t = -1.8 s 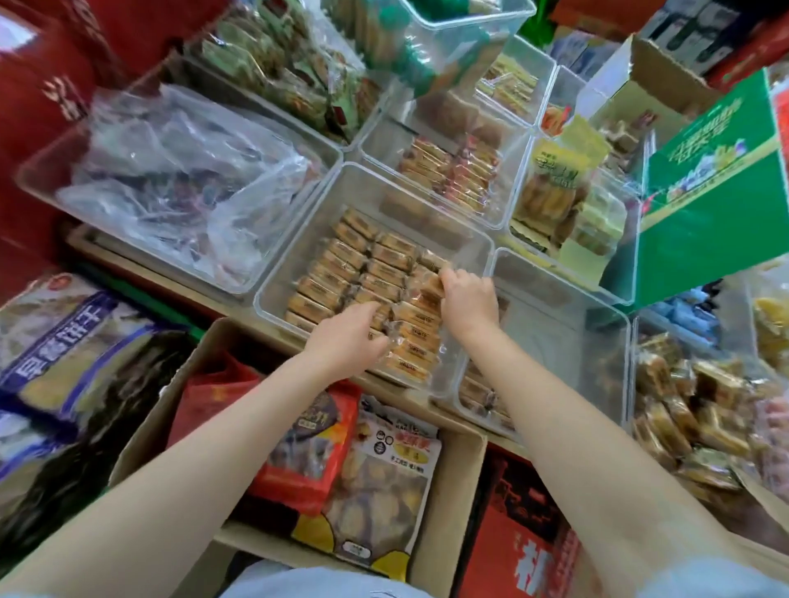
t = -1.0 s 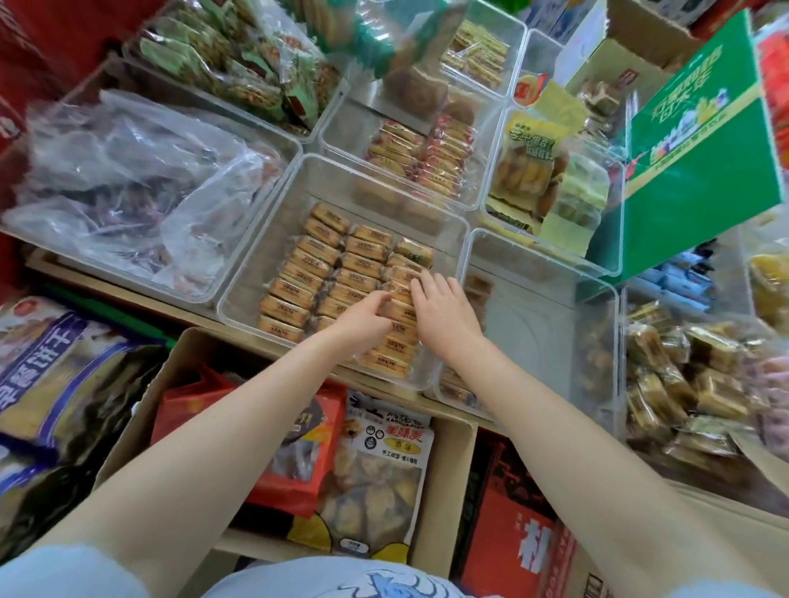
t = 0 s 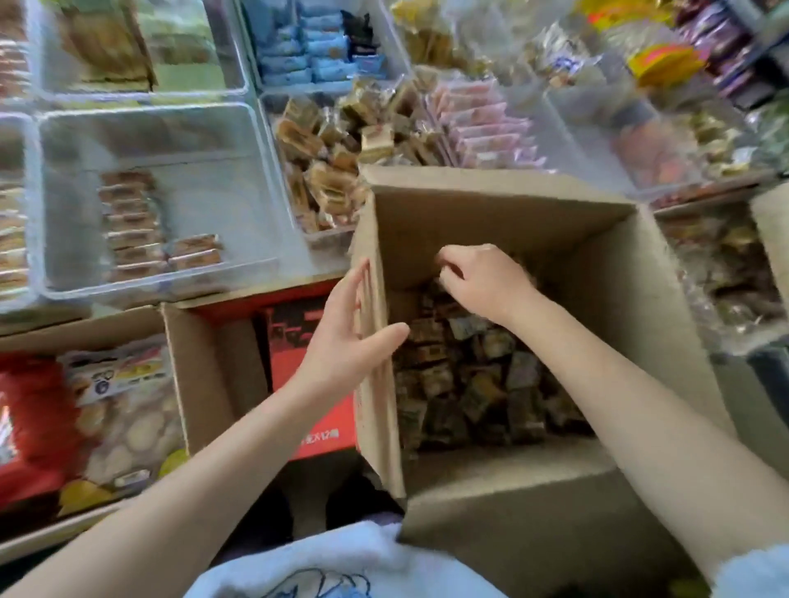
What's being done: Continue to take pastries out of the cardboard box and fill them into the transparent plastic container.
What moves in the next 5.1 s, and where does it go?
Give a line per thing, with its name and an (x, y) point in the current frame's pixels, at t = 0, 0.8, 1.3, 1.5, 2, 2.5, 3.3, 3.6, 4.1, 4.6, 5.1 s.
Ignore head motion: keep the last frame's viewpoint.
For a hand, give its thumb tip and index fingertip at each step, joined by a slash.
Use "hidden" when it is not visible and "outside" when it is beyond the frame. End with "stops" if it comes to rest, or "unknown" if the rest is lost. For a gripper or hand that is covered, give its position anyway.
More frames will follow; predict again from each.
cardboard box with flaps: (524, 358) (522, 344) (457, 237) (457, 237) (457, 237) (457, 237) (457, 237) (457, 237) (457, 237) (525, 348) (528, 340)
golden wrapped pastry: hidden (407, 326) (288, 240) (133, 247) outside outside outside (3, 186) stops
left hand: (409, 322)/(369, 249) (394, 326)/(371, 260) (263, 244)/(251, 223) (85, 242)/(74, 214) outside outside outside outside (228, 297)/(235, 262) (380, 303)/(363, 230) (388, 300)/(366, 226)
right hand: (443, 265)/(439, 270) (411, 313)/(403, 306) (314, 248)/(312, 226) (155, 257)/(171, 238) outside outside outside outside (313, 182)/(301, 196) (423, 293)/(421, 292) (404, 314)/(405, 312)

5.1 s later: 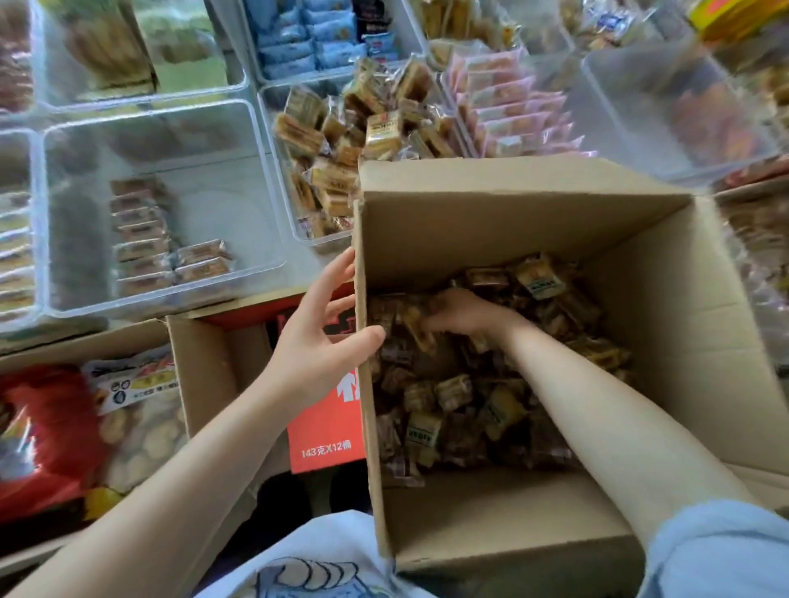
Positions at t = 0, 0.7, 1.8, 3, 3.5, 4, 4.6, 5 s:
cardboard box with flaps: (549, 364) (446, 344) (446, 344) (446, 344) (546, 357) (539, 365) (537, 324) (537, 324)
golden wrapped pastry: (419, 323) (62, 271) outside (7, 188) stops
brown wrapped pastry: hidden hidden hidden hidden hidden hidden (395, 215) (139, 278)
left hand: (378, 325)/(355, 239) (9, 260)/(15, 227) outside (85, 305)/(103, 304) (385, 322)/(358, 245) (377, 322)/(359, 250) (342, 266)/(354, 250) (140, 303)/(133, 271)
right hand: (414, 324)/(416, 321) (94, 228)/(89, 265) outside/(7, 178) (154, 192)/(144, 216) (443, 285)/(443, 280) (375, 345)/(377, 300) (367, 266)/(384, 152) (163, 293)/(158, 253)

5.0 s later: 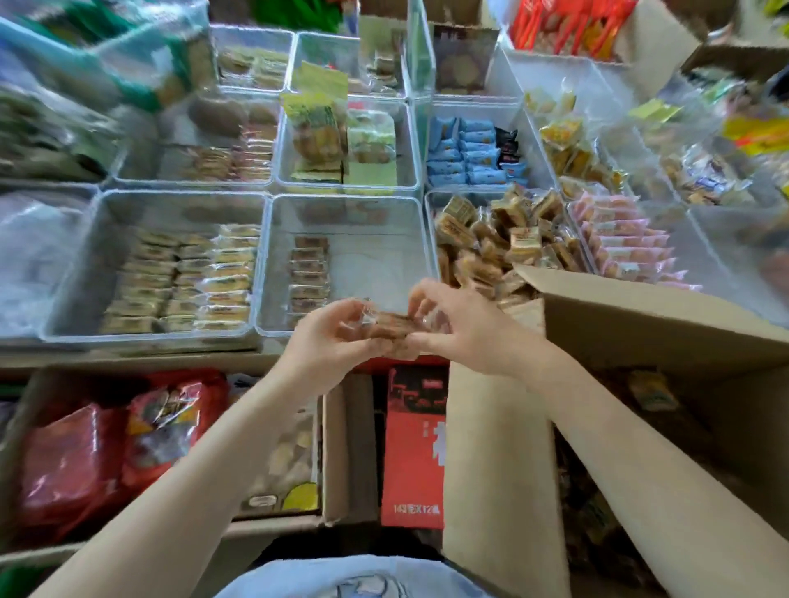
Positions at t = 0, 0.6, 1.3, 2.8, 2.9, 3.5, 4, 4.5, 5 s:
cardboard box with flaps: (641, 444) (641, 444) (641, 444) (650, 474) (652, 472) (638, 431) stops
brown wrapped pastry: (390, 325) (351, 275) (342, 300) (348, 293) stops
golden wrapped pastry: hidden hidden hidden hidden hidden (536, 322) (261, 256) (211, 195) (223, 228)
left hand: (398, 345)/(387, 320) (284, 313)/(270, 286) (287, 318)/(276, 289) (554, 401)/(534, 337) (555, 401)/(533, 336) (544, 331)/(513, 303) (218, 266)/(223, 255) (176, 299)/(178, 313) (182, 291)/(182, 315)
right hand: (404, 341)/(406, 311) (359, 275)/(353, 269) (342, 304)/(339, 282) (499, 392)/(498, 374) (500, 395)/(501, 376) (520, 359)/(523, 305) (276, 268)/(279, 252) (221, 199)/(224, 188) (224, 224)/(243, 220)

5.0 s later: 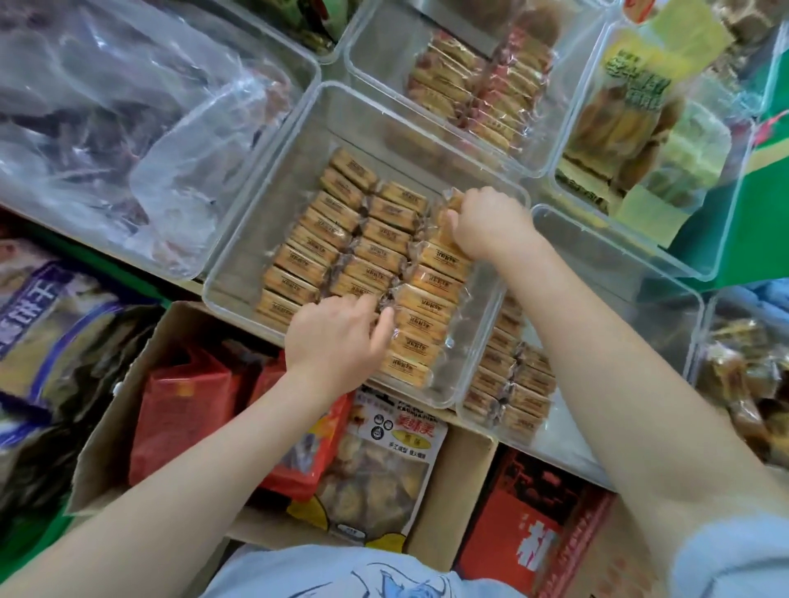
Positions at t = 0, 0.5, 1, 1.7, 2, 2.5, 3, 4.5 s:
cardboard box with flaps: outside outside outside outside (681, 586) (712, 559) (712, 559) outside
golden wrapped pastry: (449, 212) (474, 209) stops
golden wrapped pastry: hidden hidden hidden hidden outside outside (338, 320) hidden
left hand: (385, 307)/(363, 322) (388, 315)/(367, 306) outside outside outside outside (271, 403)/(285, 328) outside
right hand: (454, 209)/(474, 209) (478, 295)/(484, 278) outside outside outside outside (350, 353)/(354, 316) outside

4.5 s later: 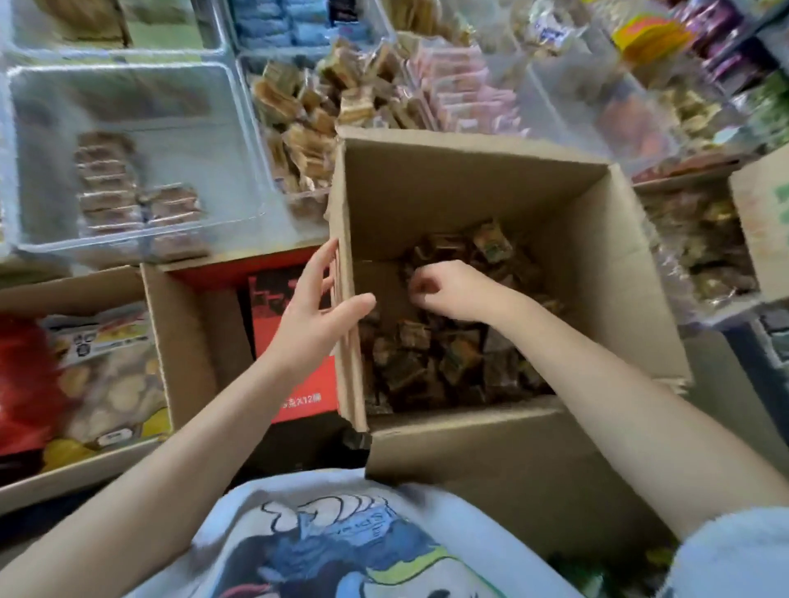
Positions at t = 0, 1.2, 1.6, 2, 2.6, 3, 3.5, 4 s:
cardboard box with flaps: (493, 284) (485, 272) (485, 272) (485, 272) (485, 272) (485, 272) (485, 272) (481, 312)
golden wrapped pastry: hidden (224, 215) outside outside outside stops
left hand: (374, 295)/(341, 232) (191, 213)/(199, 207) outside outside outside outside (273, 251)/(281, 231) (358, 278)/(341, 198)
right hand: (411, 294)/(409, 295) (243, 202)/(225, 177) outside outside outside outside (352, 147)/(340, 177) (393, 287)/(390, 287)

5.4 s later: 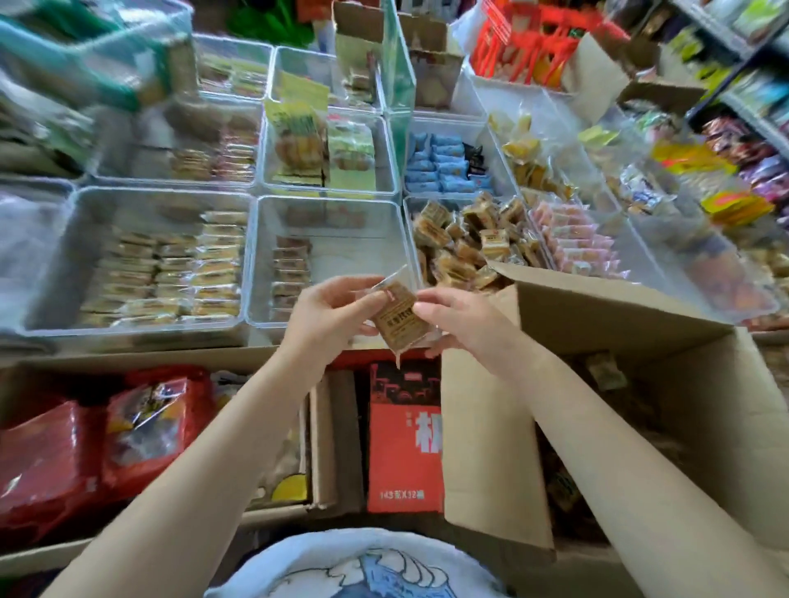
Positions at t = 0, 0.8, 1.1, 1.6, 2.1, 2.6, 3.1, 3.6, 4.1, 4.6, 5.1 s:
cardboard box with flaps: (623, 425) (623, 425) (623, 425) (623, 425) (602, 429) (581, 417) (576, 420) (586, 423) (603, 410) stops
brown wrapped pastry: (399, 314) (335, 263) (327, 282) (332, 267) stops
brown wrapped pastry: hidden hidden hidden hidden hidden hidden hidden (555, 351) (431, 249) (350, 249) (331, 276)
left hand: (383, 298)/(385, 285) (275, 305)/(253, 275) (275, 312)/(256, 281) (276, 300)/(266, 280) (506, 393)/(509, 348) (537, 396)/(534, 354) (528, 398)/(536, 356) (535, 397)/(540, 354) (331, 314)/(324, 293) (297, 287)/(270, 254) (293, 294)/(272, 263)
right hand: (416, 304)/(404, 304) (347, 263)/(333, 253) (334, 278)/(332, 274) (328, 277)/(326, 282) (570, 356)/(566, 365) (545, 399)/(532, 383) (567, 396)/(545, 373) (570, 339)/(550, 340) (427, 268)/(411, 251) (355, 259)/(354, 244) (330, 266)/(333, 271)

